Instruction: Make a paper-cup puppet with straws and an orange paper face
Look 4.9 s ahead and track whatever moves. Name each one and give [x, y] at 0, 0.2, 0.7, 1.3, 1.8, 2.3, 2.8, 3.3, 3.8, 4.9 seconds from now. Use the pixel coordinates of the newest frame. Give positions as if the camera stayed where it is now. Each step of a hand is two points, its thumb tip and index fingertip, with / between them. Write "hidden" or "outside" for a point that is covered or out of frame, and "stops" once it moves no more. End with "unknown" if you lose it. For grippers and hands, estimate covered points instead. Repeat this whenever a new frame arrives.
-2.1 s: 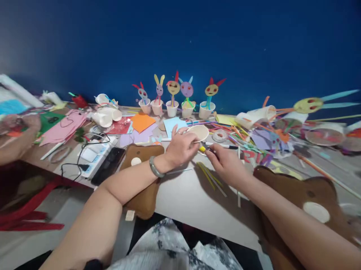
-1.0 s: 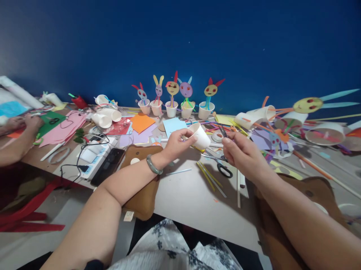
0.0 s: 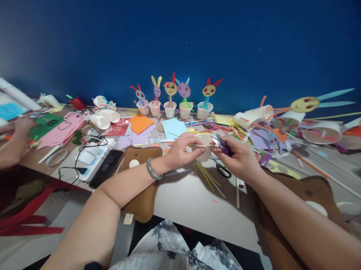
white paper cup: [203, 146] [204, 141] [207, 148] [214, 166] [217, 165] [218, 170] [217, 174] [198, 140] stops
small purple-handled snips: [222, 146] [228, 145] [240, 153] [244, 167] [246, 164] [247, 173] [247, 176] [223, 158] [222, 155] [214, 150]
left hand: [207, 148]/[202, 147] [209, 151]/[197, 122] [212, 162]/[204, 134] [215, 179]/[211, 147] [216, 187]/[214, 147] [212, 192]/[219, 153] [211, 193]/[216, 157] [206, 143]/[195, 130] [202, 141]/[195, 132] [203, 150]/[192, 129]
right hand: [212, 148]/[211, 145] [215, 146]/[215, 146] [220, 150]/[223, 136] [219, 186]/[218, 149] [217, 186]/[221, 151] [216, 181]/[222, 153] [220, 185]/[220, 154] [211, 157]/[213, 164] [218, 161]/[220, 154] [214, 154]/[222, 166]

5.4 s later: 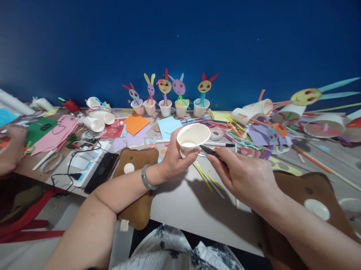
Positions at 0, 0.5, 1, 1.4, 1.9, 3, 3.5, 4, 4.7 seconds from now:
white paper cup: [193, 140] [195, 141] [195, 140] [194, 140] [192, 136] [209, 166] [205, 158] [205, 164] [206, 165]
small purple-handled snips: [212, 152] [212, 153] [210, 151] [209, 149] [216, 151] [225, 146] [231, 152] [228, 158] [228, 158]
left hand: [199, 152]/[189, 126] [200, 152]/[190, 127] [198, 151]/[191, 128] [199, 151]/[190, 127] [198, 146]/[186, 124] [209, 181]/[216, 164] [205, 177]/[215, 149] [203, 183]/[216, 159] [203, 183]/[213, 162]
right hand: [208, 157]/[218, 163] [206, 154]/[217, 165] [207, 153]/[216, 162] [207, 152]/[220, 158] [206, 151]/[217, 158] [212, 149]/[217, 154] [228, 159]/[244, 158] [228, 160]/[246, 160] [229, 160]/[248, 164]

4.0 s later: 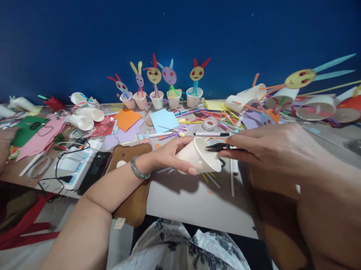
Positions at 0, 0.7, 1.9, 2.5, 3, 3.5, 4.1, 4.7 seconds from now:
small purple-handled snips: [222, 148] [222, 148] [221, 151] [220, 152] [231, 150] [238, 137] [217, 142] [218, 137]
left hand: [197, 176]/[210, 150] [196, 177]/[207, 153] [195, 179]/[204, 159] [196, 180]/[205, 160] [194, 175]/[206, 148] [196, 175]/[202, 143] [199, 181]/[201, 146] [201, 180]/[200, 148]
right hand: [222, 151]/[241, 149] [224, 150]/[242, 153] [223, 154]/[238, 156] [222, 157]/[241, 159] [225, 155]/[244, 151] [222, 146]/[237, 138] [204, 146]/[213, 149] [200, 149]/[210, 144]

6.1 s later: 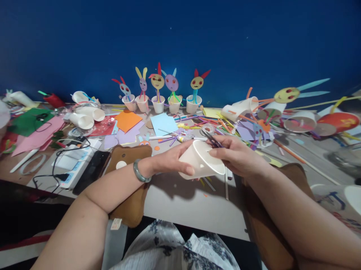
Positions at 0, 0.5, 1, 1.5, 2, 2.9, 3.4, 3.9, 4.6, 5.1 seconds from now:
small purple-handled snips: [214, 140] [221, 139] [224, 155] [221, 153] [223, 155] [225, 156] [227, 158] [228, 160] [254, 146] [223, 144]
left hand: [196, 173]/[208, 149] [189, 162]/[205, 146] [194, 166]/[204, 145] [197, 170]/[203, 145] [198, 173]/[205, 148] [193, 174]/[208, 148] [194, 174]/[211, 149] [193, 175]/[211, 151] [193, 168]/[206, 151] [198, 163]/[205, 145]
right hand: [204, 151]/[206, 150] [220, 140]/[220, 144] [225, 159]/[233, 157] [223, 157]/[240, 165] [225, 160]/[242, 169] [224, 158]/[244, 166] [226, 160]/[242, 165] [228, 161]/[244, 167] [234, 145]/[246, 142] [213, 145]/[224, 154]

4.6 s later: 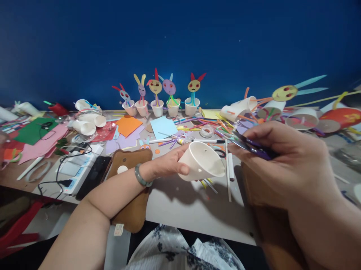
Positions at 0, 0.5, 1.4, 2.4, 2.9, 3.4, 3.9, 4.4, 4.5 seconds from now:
white paper cup: [201, 161] [202, 157] [199, 150] [198, 149] [197, 148] [192, 142] [190, 142] [187, 143] [186, 141]
small purple-handled snips: [250, 146] [221, 145] [216, 140] [215, 140] [214, 139] [214, 135] [213, 138] [229, 149] [223, 148]
left hand: [190, 170]/[205, 152] [196, 165]/[203, 147] [206, 171]/[196, 145] [205, 169]/[197, 144] [204, 164]/[195, 143] [195, 150]/[188, 135] [185, 144]/[192, 131] [182, 148]/[193, 129] [182, 146]/[192, 128]
right hand: [230, 145]/[241, 143] [210, 146]/[222, 155] [206, 142]/[213, 148] [204, 140]/[212, 146] [204, 139]/[212, 144] [204, 142]/[208, 146] [200, 144]/[201, 148] [227, 139]/[227, 149] [218, 148]/[229, 154]

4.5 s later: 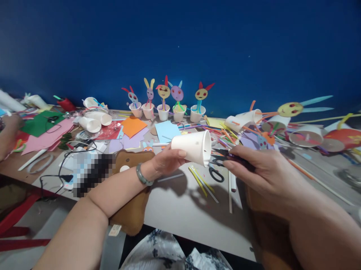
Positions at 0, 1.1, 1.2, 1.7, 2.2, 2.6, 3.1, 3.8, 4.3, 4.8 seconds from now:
white paper cup: [192, 148] [193, 149] [193, 149] [193, 149] [194, 152] [193, 152] [194, 151] [193, 151] [193, 151] [195, 155]
small purple-handled snips: [228, 157] [223, 155] [223, 156] [223, 156] [223, 161] [223, 162] [224, 163] [222, 161] [223, 161] [224, 163]
left hand: [188, 152]/[198, 135] [191, 154]/[197, 135] [192, 155]/[197, 134] [190, 155]/[196, 135] [190, 158]/[197, 137] [189, 157]/[197, 137] [189, 158]/[198, 138] [190, 157]/[197, 136] [190, 156]/[198, 136] [191, 159]/[199, 136]
right hand: [225, 157]/[234, 165] [219, 160]/[234, 167] [219, 160]/[234, 166] [219, 160]/[233, 165] [223, 164]/[236, 171] [224, 166]/[236, 171] [223, 165]/[236, 171] [223, 164]/[238, 171] [225, 164]/[240, 172] [224, 166]/[242, 174]

